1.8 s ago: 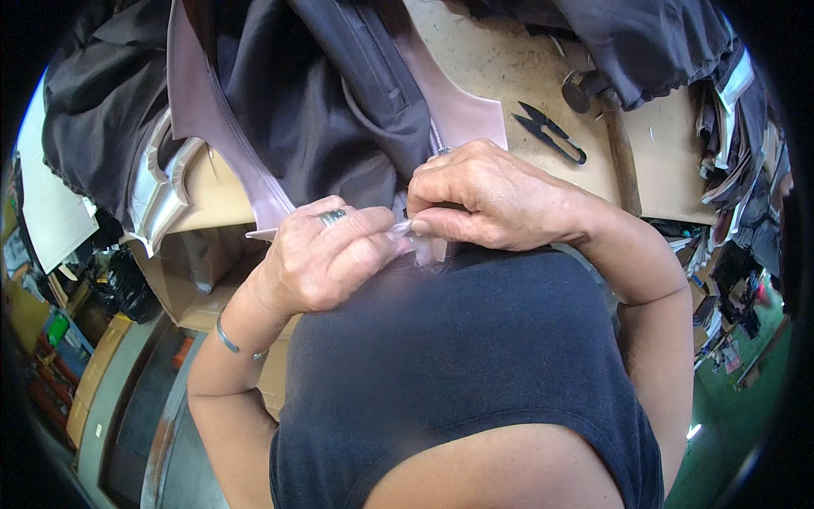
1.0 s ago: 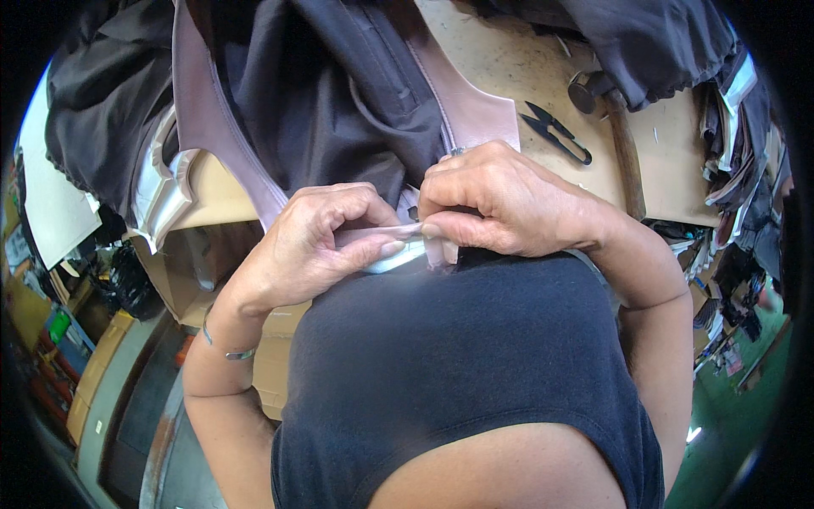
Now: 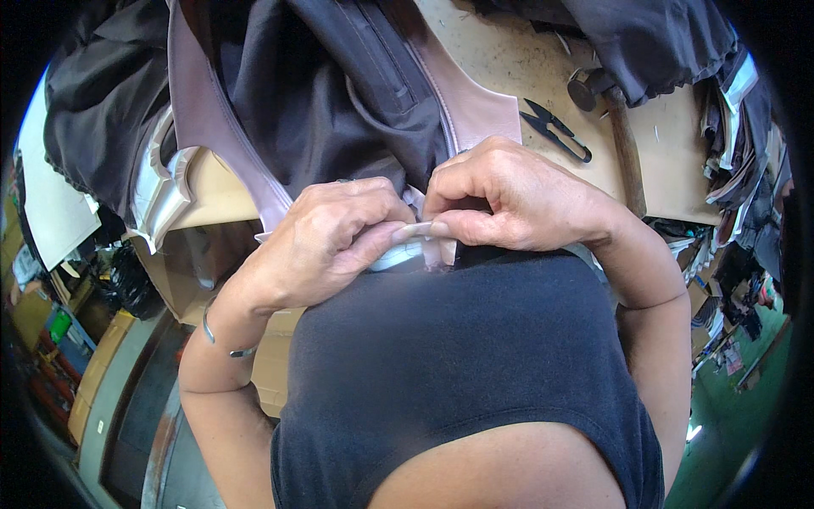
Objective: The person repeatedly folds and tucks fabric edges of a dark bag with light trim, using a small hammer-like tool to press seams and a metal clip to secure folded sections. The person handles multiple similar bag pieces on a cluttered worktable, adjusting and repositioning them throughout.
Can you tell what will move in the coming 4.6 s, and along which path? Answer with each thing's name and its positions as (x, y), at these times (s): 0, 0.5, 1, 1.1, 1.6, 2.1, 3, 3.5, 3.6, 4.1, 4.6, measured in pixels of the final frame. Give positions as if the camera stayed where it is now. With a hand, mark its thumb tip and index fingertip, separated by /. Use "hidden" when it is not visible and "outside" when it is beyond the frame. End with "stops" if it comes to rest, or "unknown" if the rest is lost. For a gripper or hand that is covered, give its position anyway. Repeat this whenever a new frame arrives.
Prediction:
dark bag with pink trim: (341, 121) (346, 98) (346, 94) (346, 95) (344, 98) (337, 103) (342, 100) (349, 101) stops
left hand: (405, 232)/(399, 227) (422, 220)/(424, 200) (416, 205)/(409, 186) (418, 209)/(410, 189) (414, 199)/(408, 181) (414, 203)/(409, 182) (415, 201)/(414, 180) (409, 223)/(417, 215) (407, 229)/(414, 222) (406, 231)/(413, 224) (417, 235)/(418, 225)
right hand: (439, 231)/(449, 224) (474, 213)/(460, 189) (443, 197)/(442, 175) (444, 193)/(446, 177) (457, 188)/(453, 169) (464, 193)/(454, 170) (462, 192)/(464, 181) (454, 183)/(451, 189) (454, 189)/(453, 195) (452, 203)/(455, 196) (438, 215)/(450, 202)

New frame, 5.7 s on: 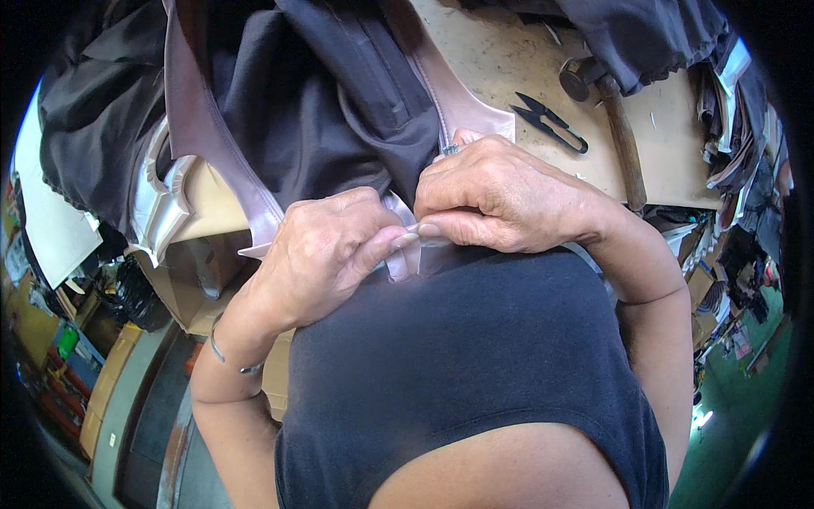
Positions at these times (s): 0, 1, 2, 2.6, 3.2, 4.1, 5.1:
dark bag with pink trim: (333, 115) (331, 118) (331, 117) (331, 118) (329, 112) (227, 26) (306, 79)
wooden-handled hammer: (617, 123) (617, 123) (617, 123) (617, 123) (617, 123) (617, 123) (552, 69)
left hand: (403, 235)/(394, 234) (386, 245)/(393, 218) (403, 246)/(389, 238) (394, 257)/(384, 248) (373, 266)/(358, 257) (392, 103)/(467, 48) (429, 102)/(413, 66)
right hand: (428, 230)/(444, 217) (426, 226)/(441, 228) (433, 232)/(443, 225) (418, 257)/(439, 238) (438, 252)/(443, 233) (458, 111)/(448, 97) (542, 101)/(522, 53)

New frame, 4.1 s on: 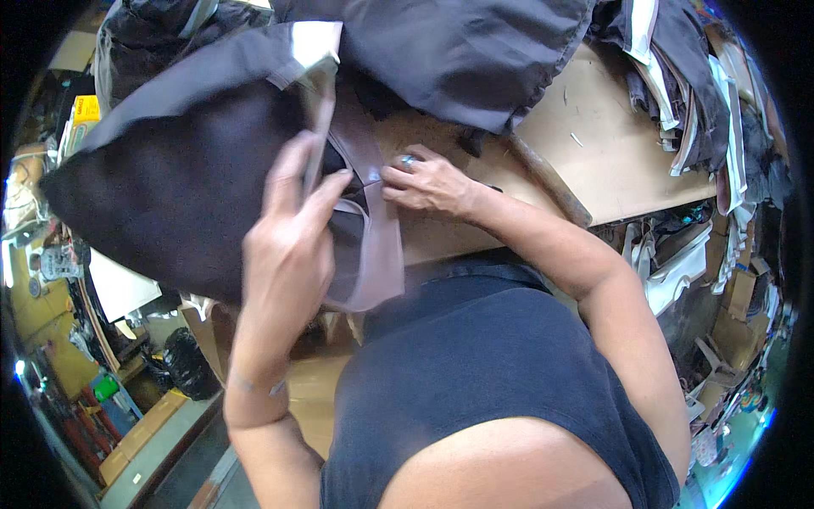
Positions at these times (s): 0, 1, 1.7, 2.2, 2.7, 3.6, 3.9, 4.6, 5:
dark bag with pink trim: (235, 172) (296, 190) (294, 193) (289, 193) (287, 197) (287, 191) (284, 187) (235, 226) (135, 266)
wooden-handled hammer: (532, 163) (420, 148) (429, 167) (417, 187) (451, 210) (407, 202) (527, 171) (502, 221) (502, 221)
left hand: (304, 206)/(328, 169) (383, 193)/(360, 171) (376, 180)/(362, 161) (364, 173)/(363, 161) (377, 175)/(367, 162) (347, 167)/(357, 154) (351, 176)/(355, 156) (180, 291)/(164, 290) (125, 390)/(100, 333)
right hand: (395, 196)/(385, 188) (444, 170)/(410, 142) (455, 177)/(411, 152) (439, 191)/(395, 172) (468, 213)/(432, 192) (433, 197)/(397, 179) (531, 177)/(526, 147) (239, 186)/(181, 136) (85, 193)/(61, 215)

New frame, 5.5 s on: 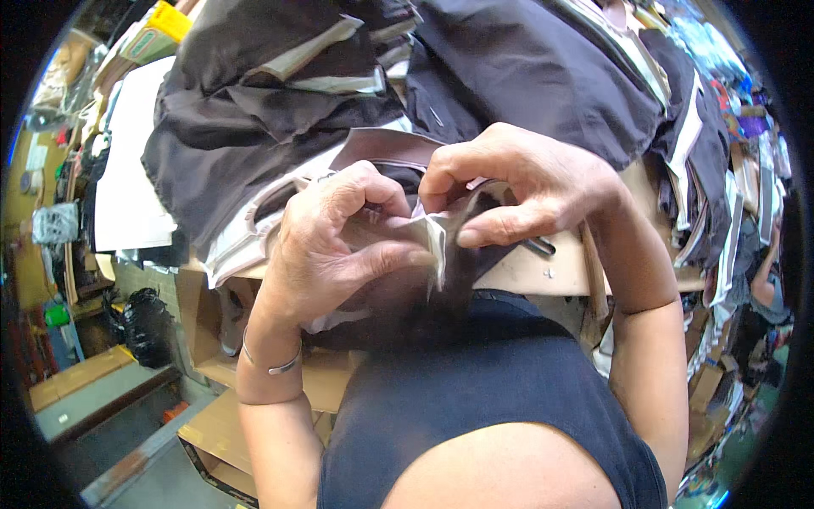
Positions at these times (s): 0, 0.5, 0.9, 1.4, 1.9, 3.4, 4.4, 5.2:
dark bag with pink trim: (394, 261) (401, 251) (401, 230) (402, 226) (397, 230) (448, 231) (447, 248) (450, 239)
black thread snips: (534, 244) hidden hidden hidden hidden (537, 252) (518, 251) (520, 252)
left hand: (421, 261)/(397, 215) (416, 240)/(406, 212) (444, 246)/(441, 230) (461, 241)/(462, 220) (448, 246)/(441, 220) (461, 254)/(463, 217) (496, 228)/(492, 221) (507, 228)/(499, 229)
right hand: (469, 239)/(437, 206) (440, 222)/(434, 202) (459, 237)/(447, 210) (485, 227)/(465, 197) (460, 235)/(452, 200) (537, 262)/(544, 245) (533, 230)/(489, 226) (525, 225)/(500, 237)

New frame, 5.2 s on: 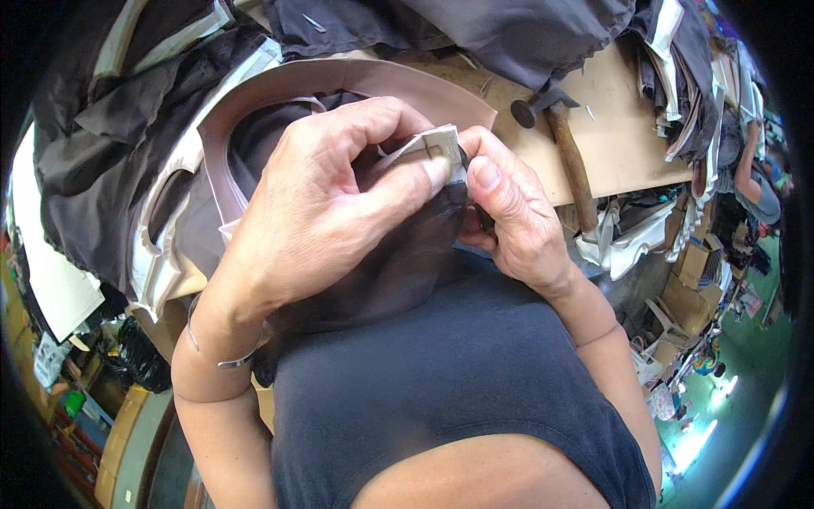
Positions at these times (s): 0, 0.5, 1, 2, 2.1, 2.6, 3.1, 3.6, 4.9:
dark bag with pink trim: (350, 210) (359, 203) (364, 202) (344, 208) (322, 226) (260, 235) (259, 240) (259, 237) (274, 223)
black thread snips: (473, 204) (475, 195) (473, 185) (519, 159) stops
left hand: (443, 168)/(431, 166) (442, 151)/(425, 158) (447, 166)/(425, 169) (340, 255)/(305, 226) (304, 276)/(283, 254) (283, 291)/(296, 282) (286, 306)/(297, 289) (308, 323)/(305, 291) (332, 280)/(330, 257)
right hand: (475, 156)/(436, 179) (477, 151)/(445, 177) (475, 155)/(447, 181) (465, 174)/(453, 132) (380, 233)/(326, 164) (316, 341)/(292, 260) (323, 339)/(295, 262) (310, 299)/(301, 257) (363, 281)/(378, 256)

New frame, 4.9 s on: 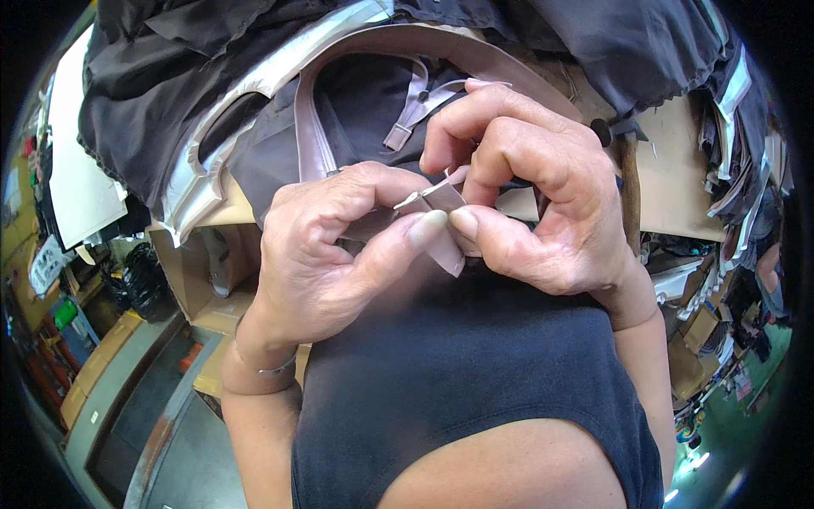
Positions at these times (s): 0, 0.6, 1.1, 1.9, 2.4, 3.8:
left hand: (435, 226)/(436, 204) (424, 233)/(424, 226) (431, 223)/(412, 215) (438, 241)/(435, 241) (449, 268)/(437, 248) (418, 211)/(412, 223)
right hand: (467, 235)/(490, 213) (456, 207)/(453, 171) (453, 174)/(464, 166) (468, 195)/(467, 189) (462, 205)/(465, 198) (450, 232)/(460, 232)

